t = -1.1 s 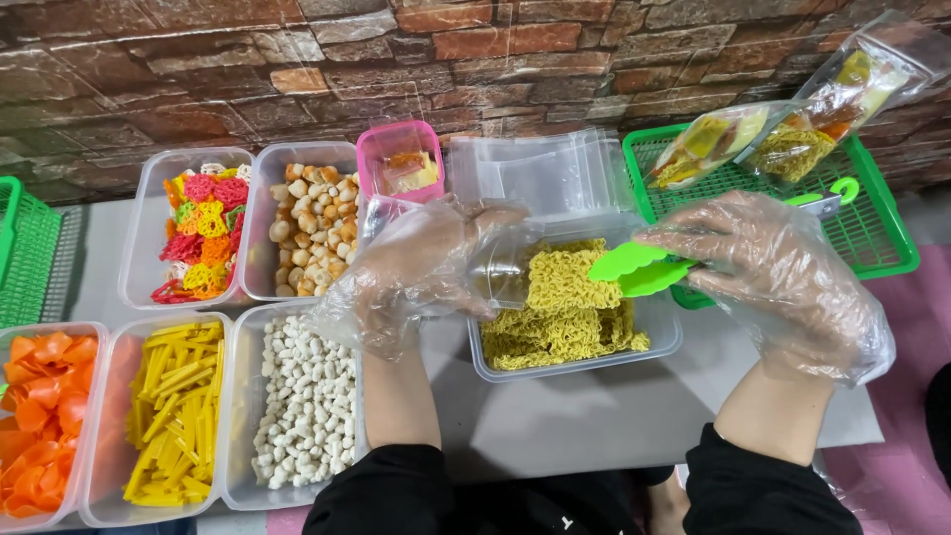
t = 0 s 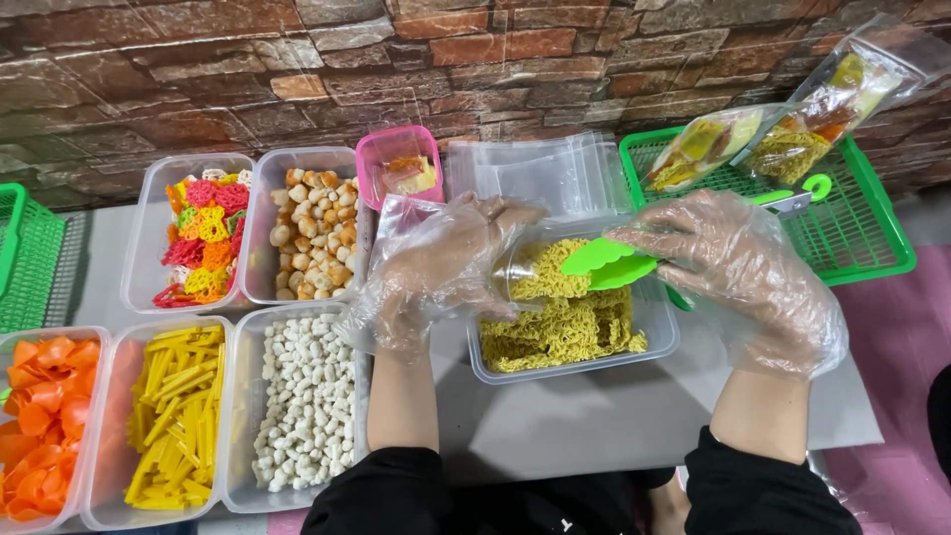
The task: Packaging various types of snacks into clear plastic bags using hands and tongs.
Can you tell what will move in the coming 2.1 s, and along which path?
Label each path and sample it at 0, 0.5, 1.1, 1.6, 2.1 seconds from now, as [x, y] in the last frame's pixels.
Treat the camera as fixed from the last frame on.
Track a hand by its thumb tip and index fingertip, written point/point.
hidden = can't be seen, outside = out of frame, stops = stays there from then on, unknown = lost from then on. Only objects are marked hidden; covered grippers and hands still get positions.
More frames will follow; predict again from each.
green tongs: [627, 260] [617, 253] [589, 250] [657, 231] [725, 210]
dried yellow noodle block: [550, 270] [543, 263] [529, 264] hidden hidden
left hand: [533, 322]/[546, 215] [539, 318]/[555, 200] [552, 326]/[569, 206] [534, 299]/[536, 196] [552, 262]/[530, 187]
right hand: [668, 264]/[641, 237] [656, 251]/[631, 233] [620, 247]/[583, 225] [672, 271]/[637, 197] [735, 242]/[717, 186]

